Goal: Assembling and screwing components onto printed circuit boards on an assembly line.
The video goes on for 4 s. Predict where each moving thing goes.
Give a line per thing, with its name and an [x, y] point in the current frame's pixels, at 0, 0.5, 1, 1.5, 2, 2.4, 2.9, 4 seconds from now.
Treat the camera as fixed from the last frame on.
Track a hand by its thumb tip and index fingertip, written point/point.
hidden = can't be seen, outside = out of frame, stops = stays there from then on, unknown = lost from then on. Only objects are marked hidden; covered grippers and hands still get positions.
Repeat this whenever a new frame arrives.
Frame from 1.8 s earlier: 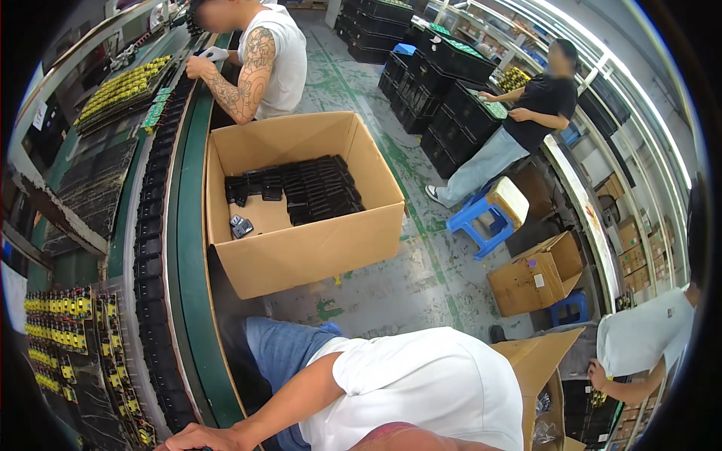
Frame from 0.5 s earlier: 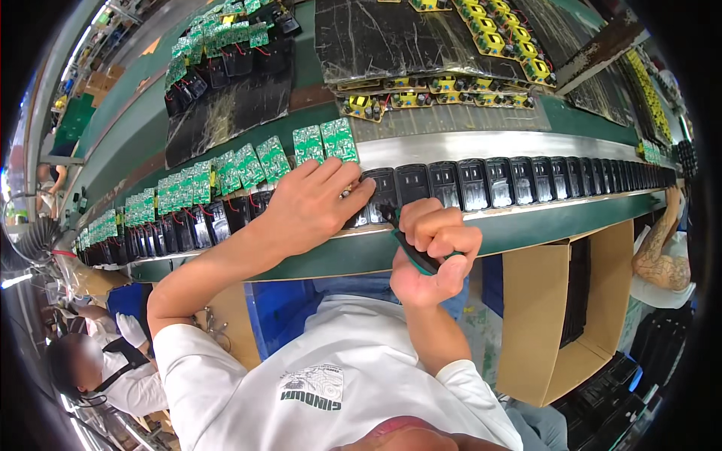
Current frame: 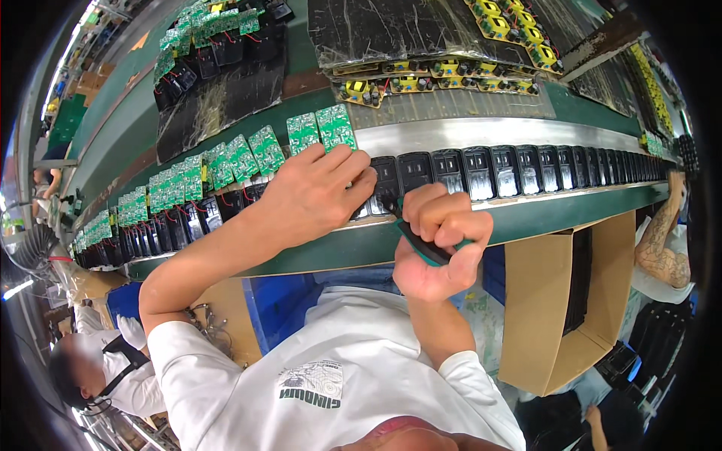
green-handled pliers: [420, 239] [411, 190] [425, 241] [432, 242] [425, 206] [414, 194] [427, 208] [551, 208]
right hand: [470, 247]/[443, 237] [445, 159]/[430, 165] [476, 252]/[448, 231] [477, 258]/[449, 232] [470, 206]/[443, 188] [450, 175]/[426, 170] [469, 210]/[429, 193] [496, 181]/[524, 142]

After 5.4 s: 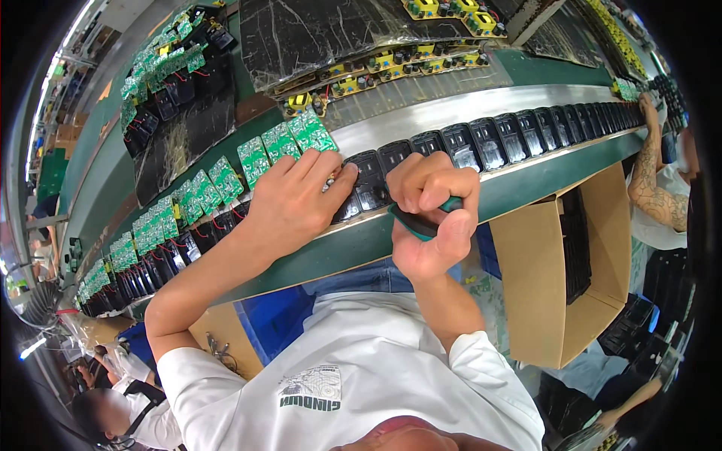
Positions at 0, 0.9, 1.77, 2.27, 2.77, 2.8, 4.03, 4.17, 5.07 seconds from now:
green-handled pliers: [417, 222] [394, 179] [408, 214] [416, 234] [404, 185] [401, 183] [458, 247] [468, 253] [516, 179]
green circuit board with yellow transformer: [331, 180] hidden [347, 182] [349, 179] hidden hidden [344, 116] stops
green circuit board with yellow transformer: hidden hidden hidden hidden hidden hidden outside outside [381, 211]
left hand: [339, 186]/[351, 167] [345, 185]/[343, 179] [354, 170]/[349, 172] [355, 168]/[349, 169] [354, 172]/[347, 171] [353, 173]/[347, 171] outside outside [427, 218]/[438, 204]
right hand: [458, 214]/[425, 200] [414, 150]/[398, 151] unknown

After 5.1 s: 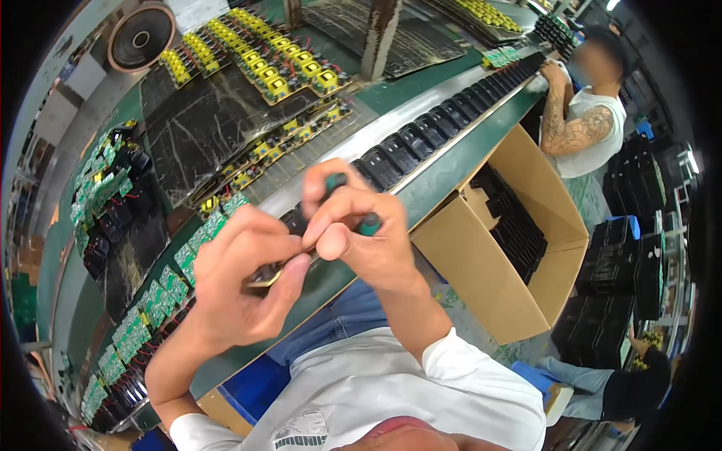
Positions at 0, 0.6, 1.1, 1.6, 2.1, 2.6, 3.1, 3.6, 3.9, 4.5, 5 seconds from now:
green-handled pliers: [352, 210] [333, 219] [336, 253] [335, 254] [311, 233] [303, 234] [336, 254] [337, 252] [334, 253] [316, 224] [324, 242]
green circuit board with yellow transformer: [266, 275] [273, 263] [273, 243] [277, 244] [279, 240] [279, 241] [285, 245] [291, 239] [291, 226] [293, 200] [295, 180]
left hand: [306, 267]/[303, 255] [276, 255]/[278, 241] [273, 248]/[280, 232] [279, 246]/[279, 234] [281, 244]/[279, 236] [279, 245]/[277, 240] [283, 236]/[277, 237] [285, 230]/[280, 231] [285, 229]/[279, 231] [296, 225]/[290, 222] [289, 205]/[283, 173]
right hand: [306, 246]/[308, 241] [367, 177]/[327, 163] [360, 232]/[343, 239] [357, 236]/[344, 245] [325, 206]/[320, 219] [310, 213]/[308, 216] [366, 235]/[349, 237] [374, 236]/[352, 236] [366, 227]/[345, 227] [337, 188]/[328, 199] [349, 204]/[329, 209]

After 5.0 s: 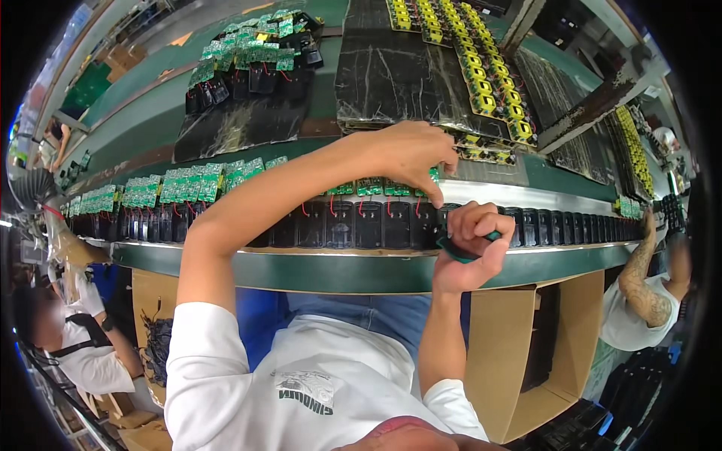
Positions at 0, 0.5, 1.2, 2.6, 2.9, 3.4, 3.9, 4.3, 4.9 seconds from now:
green-handled pliers: [459, 248] [372, 297] [374, 339] [385, 334] [386, 332] [376, 336] [372, 335] [512, 310] [604, 228]
green circuit board with yellow transformer: [370, 186] [370, 186] [388, 176] hidden [255, 175] stops
green circuit board with yellow transformer: [396, 187] [396, 187] [401, 181] hidden [279, 174] stops
green circuit board with yellow transformer: [430, 177] [313, 174] stops
batch of black casings with wired boards: [341, 223] [341, 223] [361, 223] [254, 203] [156, 216] [234, 221] stops
row of empty black casings: [530, 227] [530, 227] [530, 227] [530, 227] [530, 227] [530, 227] [530, 227] [530, 227] [487, 223]
left hand: [430, 196]/[444, 168] [377, 307]/[398, 265] [372, 338]/[386, 316] [374, 319]/[380, 310] [386, 311]/[389, 306] [382, 325]/[388, 317] [366, 344]/[379, 321] [421, 318]/[436, 280] [350, 107]/[356, 85]
right hand: [503, 237]/[480, 228] [408, 273]/[390, 153] [374, 204]/[379, 148] [190, 174]/[187, 130] [115, 206]/[127, 169] [113, 185]/[125, 151] [358, 338]/[403, 232] [489, 315]/[539, 276] [601, 226]/[610, 226]

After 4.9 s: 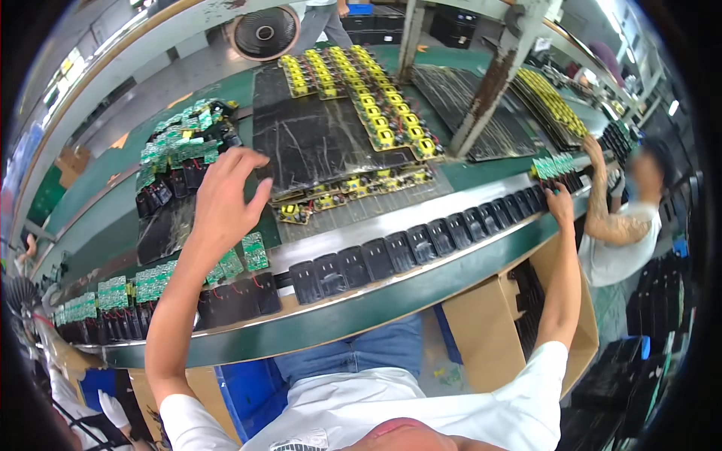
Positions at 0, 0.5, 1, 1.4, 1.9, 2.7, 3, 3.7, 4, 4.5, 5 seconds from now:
green-handled pliers: [553, 189] [547, 192] [523, 216] [380, 231] [364, 246] [311, 272] [311, 290] [303, 304] [296, 287] [288, 286] [308, 309]
green circuit board with yellow transformer: [299, 87] [299, 87] [305, 119] [304, 231] [289, 273] [247, 289] [258, 285] [262, 287] [261, 283] [264, 285] [267, 287]
row of empty black casings: [440, 237] [427, 248] [361, 256] stops
left hand: [265, 184]/[264, 164] [304, 95]/[299, 78] [308, 128]/[309, 96] [311, 252]/[311, 151] [312, 283]/[315, 200] [275, 295]/[274, 282] [268, 289]/[274, 279] [274, 287]/[279, 277] [274, 288]/[279, 279] stops
right hand: [549, 190]/[558, 184] [543, 190]/[550, 186] [523, 186]/[517, 174] [331, 250]/[325, 205] [318, 265]/[313, 247] [328, 245]/[305, 240] [334, 263]/[313, 270] [319, 294]/[312, 299] [306, 269]/[302, 278] [298, 265]/[294, 269] [328, 306]/[319, 299]

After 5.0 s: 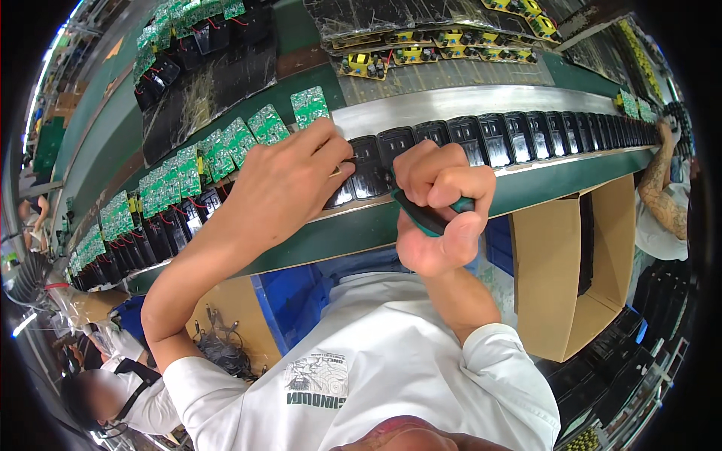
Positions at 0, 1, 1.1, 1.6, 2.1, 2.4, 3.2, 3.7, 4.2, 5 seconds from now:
green-handled pliers: [422, 214] [424, 217] [422, 202] [397, 180] [414, 184] [516, 188] [567, 147] [528, 144] [537, 121] [487, 167]
green circuit board with yellow transformer: [336, 171] hidden hidden hidden [355, 103] [355, 96] [355, 96] [355, 96] [355, 96] hidden
green circuit board with yellow transformer: hidden hidden hidden hidden hidden hidden outside [440, 103] [457, 125] [393, 135]
left hand: [336, 167]/[338, 158] [350, 154]/[346, 154] [348, 153]/[346, 153] [355, 157]/[354, 149] [357, 106]/[360, 89] outside [418, 2]/outside [433, 127]/[502, 11] [470, 159]/[506, 65] [448, 143]/[443, 138]
right hand: [465, 215]/[435, 196] [458, 231]/[431, 203] [455, 210]/[427, 186] [435, 153]/[409, 145] [429, 175]/[403, 169] [551, 199]/[504, 170] [515, 144]/[558, 72] [464, 133]/[477, 94] [471, 142]/[494, 125] [466, 131]/[461, 123]

